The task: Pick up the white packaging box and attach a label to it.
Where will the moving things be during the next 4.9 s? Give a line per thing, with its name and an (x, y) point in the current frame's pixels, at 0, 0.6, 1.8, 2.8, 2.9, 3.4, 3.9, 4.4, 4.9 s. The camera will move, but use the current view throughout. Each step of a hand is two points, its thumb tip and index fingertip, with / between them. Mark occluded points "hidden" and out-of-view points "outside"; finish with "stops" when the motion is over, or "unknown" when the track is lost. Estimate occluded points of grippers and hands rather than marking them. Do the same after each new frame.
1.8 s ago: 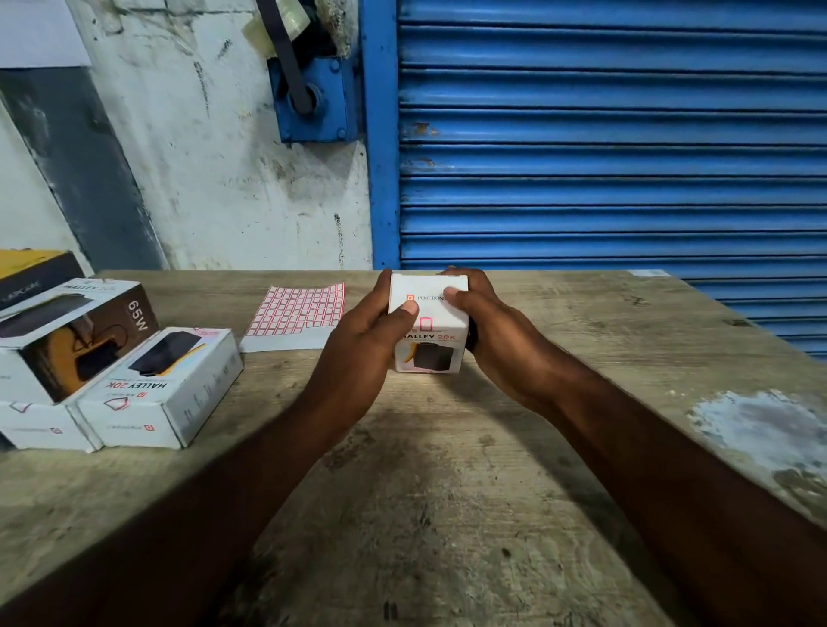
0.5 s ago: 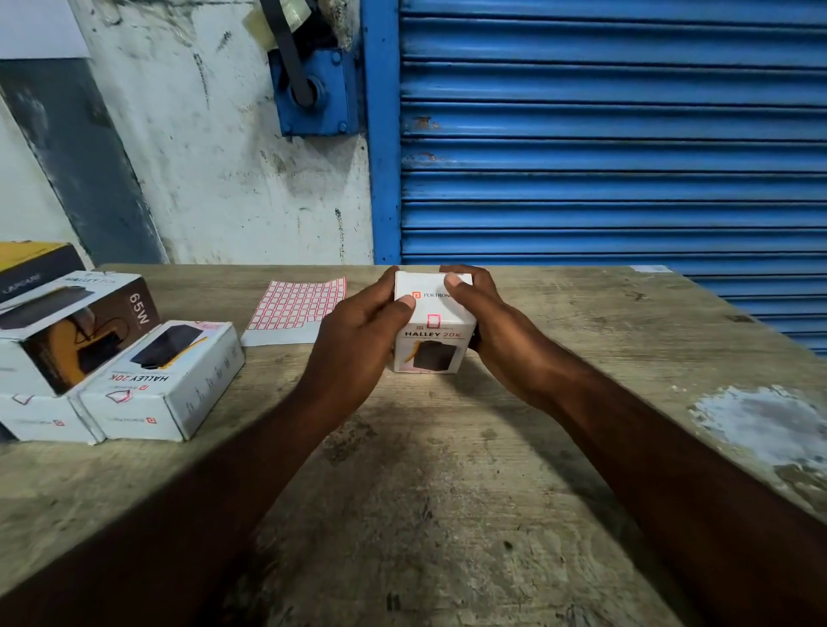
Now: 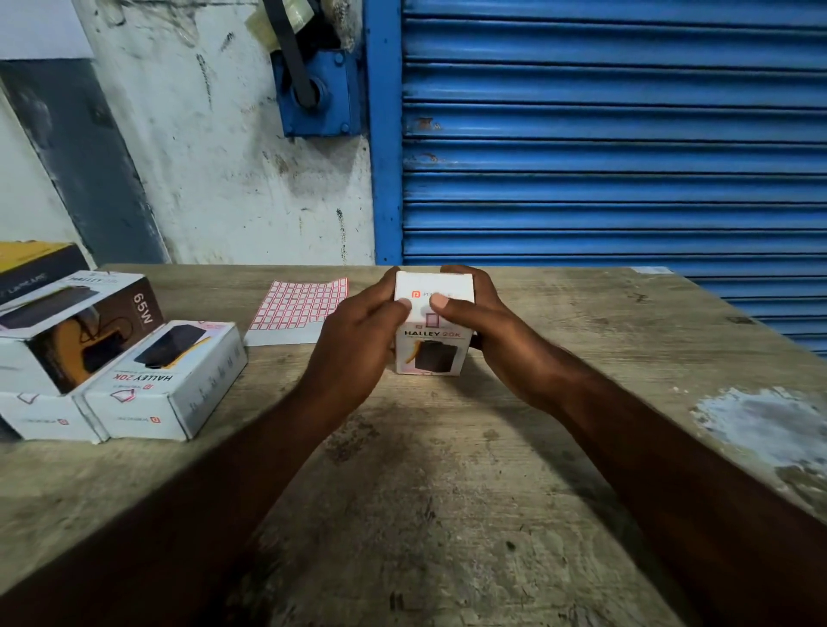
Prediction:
white Halley 20K box: (433, 324) (433, 327) (439, 338) (441, 325) (442, 332) (440, 334) (507, 338) (628, 337) (656, 337)
left hand: (406, 297)/(413, 270) (396, 280)/(400, 265) (421, 295)/(421, 272) (408, 292)/(395, 289) (412, 303)/(403, 303) (405, 303)/(406, 319) (479, 315)/(479, 324) (615, 322)/(624, 330) (650, 315)/(649, 329)
right hand: (430, 304)/(435, 278) (431, 308)/(465, 246) (447, 298)/(461, 253) (459, 278)/(449, 302) (452, 282)/(457, 321) (459, 304)/(447, 313) (534, 310)/(518, 319) (669, 308)/(656, 327) (693, 310)/(693, 327)

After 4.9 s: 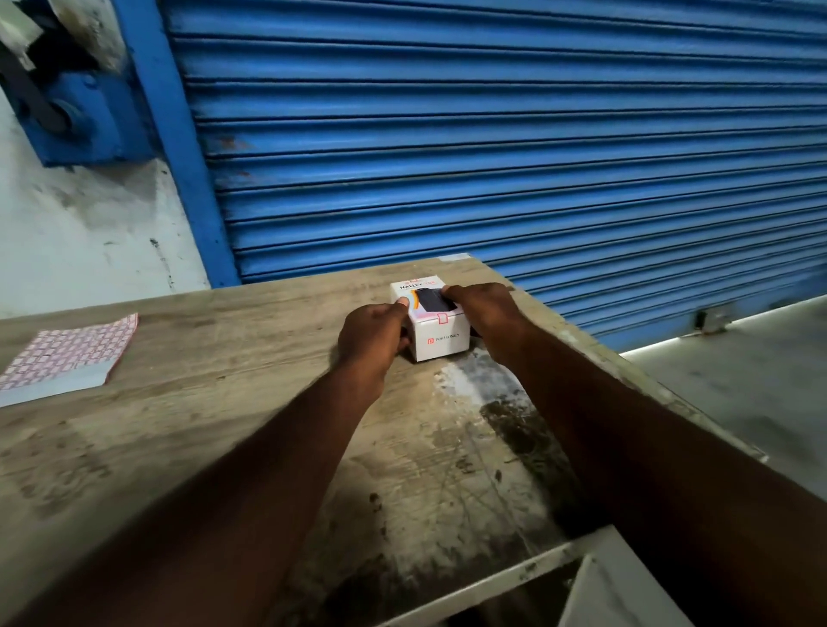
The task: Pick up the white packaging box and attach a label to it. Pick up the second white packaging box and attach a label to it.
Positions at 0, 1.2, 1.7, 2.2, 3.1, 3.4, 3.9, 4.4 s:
white Halley 20K box: outside outside outside outside (91, 387) (163, 342) (183, 320) (192, 328)
small red-bordered label: hidden hidden hidden hidden (21, 407) (110, 350) (133, 340) (137, 358)
left hand: (404, 300)/(408, 312) (257, 312)/(253, 303) outside outside outside (72, 367)/(80, 332) (154, 365)/(132, 324) (146, 376)/(137, 324)
right hand: (439, 290)/(444, 304) (292, 269)/(299, 266) outside outside (43, 449)/(40, 386) (133, 396)/(140, 332) (159, 359)/(171, 316) (165, 368)/(175, 335)

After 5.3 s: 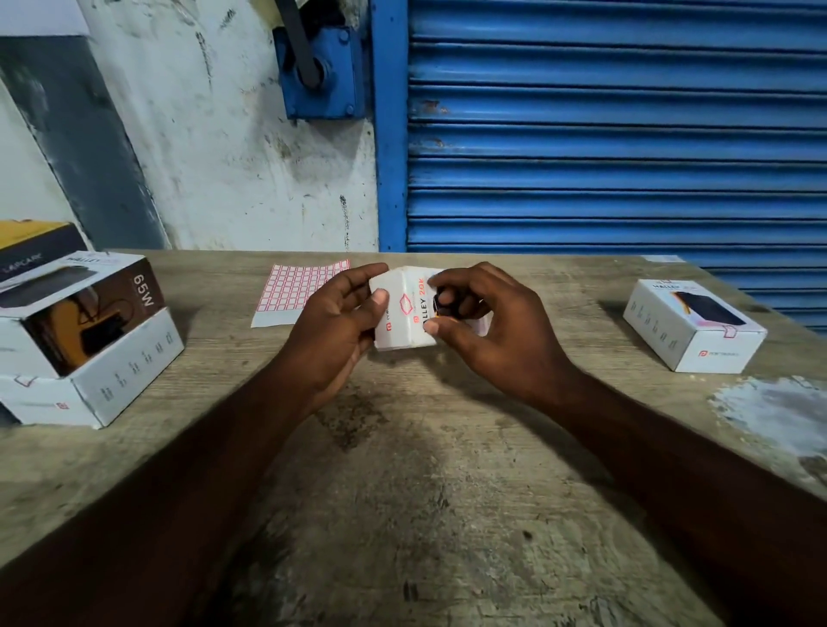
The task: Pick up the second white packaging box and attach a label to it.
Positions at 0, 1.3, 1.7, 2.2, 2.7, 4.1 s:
white Halley 20K box: (420, 309) (432, 316) (431, 319) (429, 320) (428, 320) (429, 327)
small red-bordered label: (406, 305) (435, 287) (437, 292) (440, 295) (441, 295) (446, 286)
left hand: (383, 296)/(388, 269) (426, 315)/(414, 267) (426, 321)/(410, 251) (425, 322)/(404, 250) stops
right hand: (428, 325)/(432, 287) (433, 309)/(455, 253) (432, 314)/(445, 270) (432, 317)/(442, 284) (434, 309)/(449, 266) (447, 290)/(443, 274)

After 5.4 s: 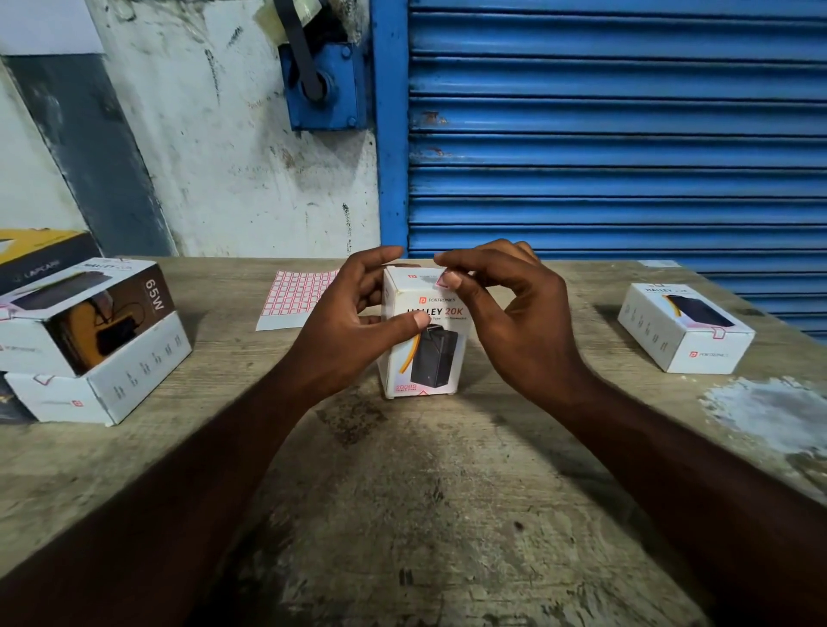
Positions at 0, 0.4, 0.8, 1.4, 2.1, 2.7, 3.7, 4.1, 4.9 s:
right hand: (449, 277)/(441, 259) (444, 282)/(441, 285) (446, 288)/(440, 288) (446, 284)/(439, 275) (441, 290)/(439, 287) (450, 287)/(436, 289) (437, 296)/(437, 286) (437, 297)/(439, 286) (434, 304)/(442, 266)

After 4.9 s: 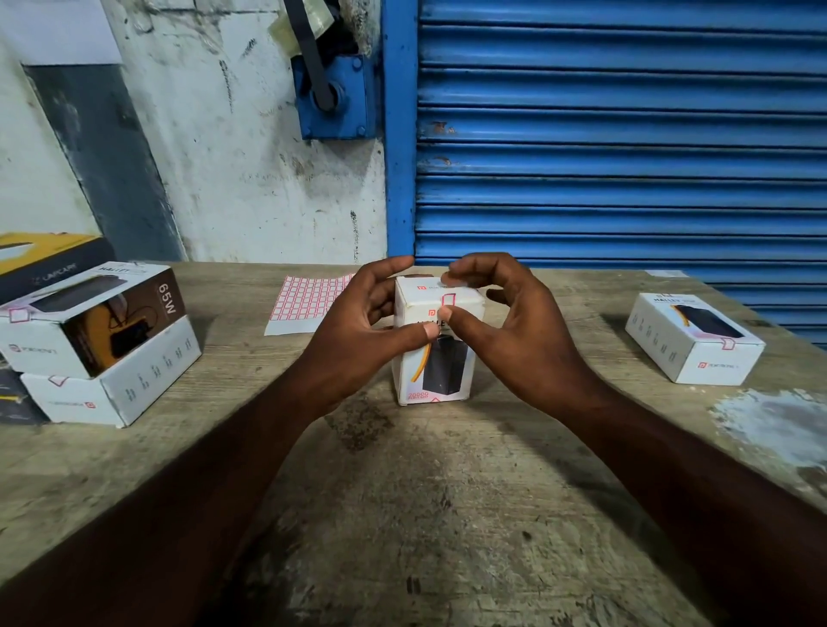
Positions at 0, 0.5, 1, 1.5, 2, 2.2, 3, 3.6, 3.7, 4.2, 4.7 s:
right hand: (442, 311)/(451, 273) (443, 318)/(456, 273) (446, 301)/(448, 296) (448, 299)/(448, 294) (457, 307)/(450, 299) (450, 306)/(450, 298) (449, 311)/(452, 295) (451, 314)/(464, 278) stops

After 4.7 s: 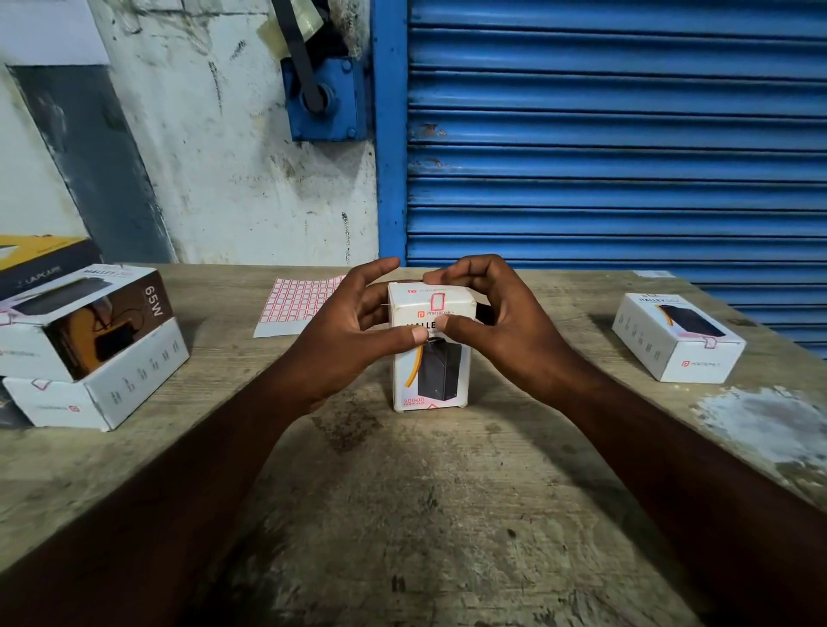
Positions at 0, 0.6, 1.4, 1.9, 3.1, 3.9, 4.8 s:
white Halley 20K box: (430, 346) (433, 337) (434, 338) (434, 336) (418, 333) (442, 344) (416, 344)
small red-bordered label: (437, 301) (440, 313) (445, 328) (446, 323) (422, 314) hidden hidden
left hand: (420, 339)/(398, 263) (421, 358)/(409, 272) (420, 359)/(408, 280) (429, 354)/(411, 281) (421, 297)/(426, 287) (422, 301)/(440, 286) (426, 280)/(406, 274)
right hand: (438, 318)/(450, 280) (441, 328)/(417, 297) (430, 313)/(424, 295) (447, 287)/(427, 296) (427, 340)/(433, 283) (449, 282)/(450, 276) (432, 325)/(425, 282)

